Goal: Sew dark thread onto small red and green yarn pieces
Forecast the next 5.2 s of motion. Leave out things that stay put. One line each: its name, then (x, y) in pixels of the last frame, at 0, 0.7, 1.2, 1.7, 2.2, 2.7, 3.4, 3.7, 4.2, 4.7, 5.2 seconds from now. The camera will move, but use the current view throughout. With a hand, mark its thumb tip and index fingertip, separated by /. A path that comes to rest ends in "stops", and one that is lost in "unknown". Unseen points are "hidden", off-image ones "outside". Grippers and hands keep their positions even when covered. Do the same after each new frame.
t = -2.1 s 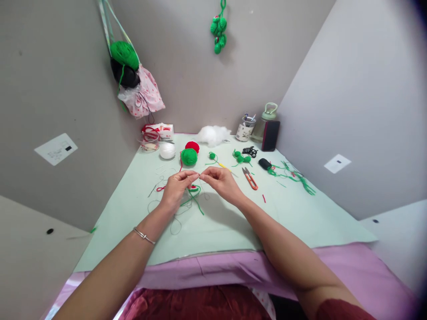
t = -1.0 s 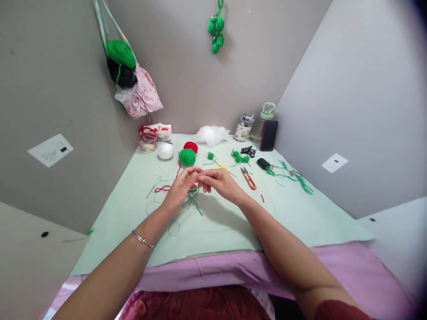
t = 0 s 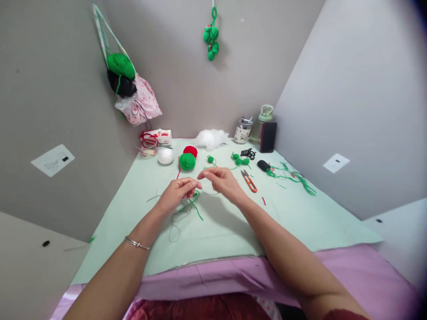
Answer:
long dark thread: (199, 188) (205, 169) (198, 184) (208, 159) (194, 151) (194, 172) (205, 179) (208, 188) (203, 160) (197, 182) (214, 158)
left hand: (198, 182)/(201, 189) (189, 175)/(191, 182) (196, 179)/(198, 186) (179, 168)/(178, 176) (123, 162)/(121, 162) (129, 160)/(131, 159) (188, 169)/(195, 177) (201, 178)/(202, 188) (157, 159)/(160, 166) (194, 180)/(196, 186) (176, 168)/(177, 177)

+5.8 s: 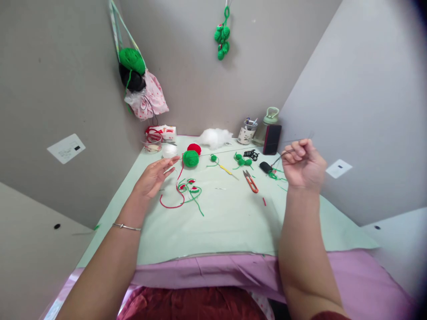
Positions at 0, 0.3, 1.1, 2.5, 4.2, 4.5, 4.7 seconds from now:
long dark thread: (234, 150) (247, 148) (208, 195) (213, 188) (254, 197) (272, 203) (246, 204)
left hand: (171, 160)/(171, 167) (167, 158)/(167, 165) (198, 177)/(199, 183) (207, 184)/(207, 173) unknown
right hand: (305, 141)/(304, 148) (320, 141)/(321, 146) (201, 177)/(197, 185) (209, 175)/(208, 185) (391, 166)/(383, 162) outside/(410, 139) (336, 148)/(324, 150)

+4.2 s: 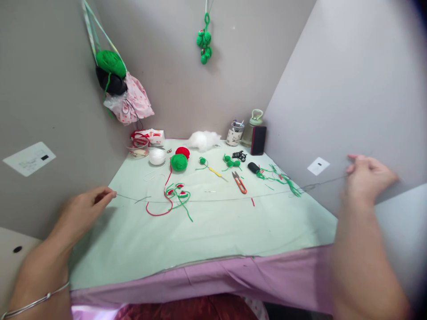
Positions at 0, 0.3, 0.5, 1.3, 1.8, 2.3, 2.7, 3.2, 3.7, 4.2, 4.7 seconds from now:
long dark thread: (244, 198) (256, 204) (233, 206) (219, 203) (204, 202) (211, 204) (210, 203) stops
sewing needle: (210, 191) (210, 191) (210, 191) (204, 188) (199, 185) (207, 177) (219, 163) (216, 163) (206, 170) (202, 179) (201, 179)
right hand: (362, 162)/(354, 159) (394, 141)/(374, 137) (311, 147)/(302, 150) (222, 164)/(217, 168) (207, 186)/(200, 187) (209, 174)/(206, 181) (219, 166)/(216, 171) (216, 167)/(213, 171) (208, 177)/(205, 179) (206, 183)/(201, 182) (208, 182)/(205, 184)

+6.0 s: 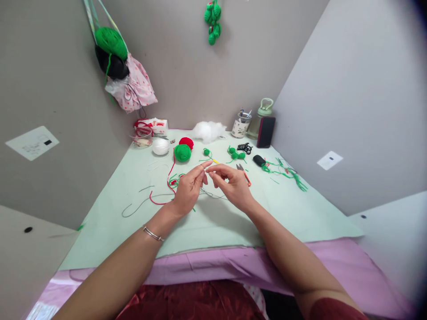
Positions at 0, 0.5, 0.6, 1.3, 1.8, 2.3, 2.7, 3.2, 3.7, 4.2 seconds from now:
left hand: (205, 173)/(211, 162) (205, 173)/(211, 162) (205, 173)/(211, 161) (205, 174)/(212, 160) (205, 175)/(213, 162) (206, 174)/(214, 162) (205, 175)/(214, 163) (207, 171)/(209, 168) stops

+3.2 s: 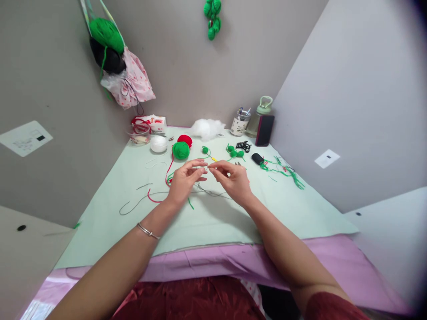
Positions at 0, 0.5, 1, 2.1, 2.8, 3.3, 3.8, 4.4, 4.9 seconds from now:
left hand: (206, 169)/(208, 166) (205, 167)/(205, 167) (204, 166)/(207, 165) (207, 172)/(210, 160) (206, 172)/(212, 159) (207, 173)/(214, 160) (207, 173)/(214, 164) (205, 166)/(203, 168) (203, 167)/(202, 169)

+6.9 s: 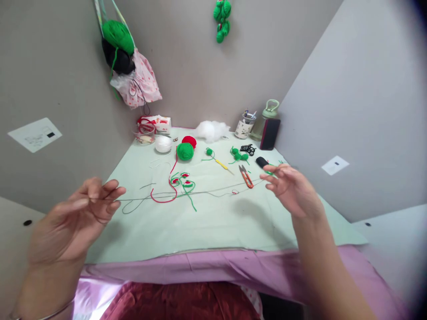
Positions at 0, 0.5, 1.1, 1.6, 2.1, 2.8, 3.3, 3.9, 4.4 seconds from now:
long dark thread: (200, 192) (196, 192) (224, 210) (205, 217) (198, 217) (218, 201) stops
left hand: (96, 197)/(94, 198) (79, 193)/(71, 179) (125, 218)/(124, 221) (128, 223)/(126, 233) (145, 223)/(147, 228) (202, 173)/(204, 170) (203, 177)/(204, 179) (206, 174)/(208, 177) (206, 175)/(209, 177)
right hand: (278, 169)/(281, 177) (274, 179)/(266, 171) (300, 187)/(300, 186) (168, 194)/(169, 199) (156, 195)/(158, 198) (212, 174)/(213, 179) (216, 169)/(217, 173) stops

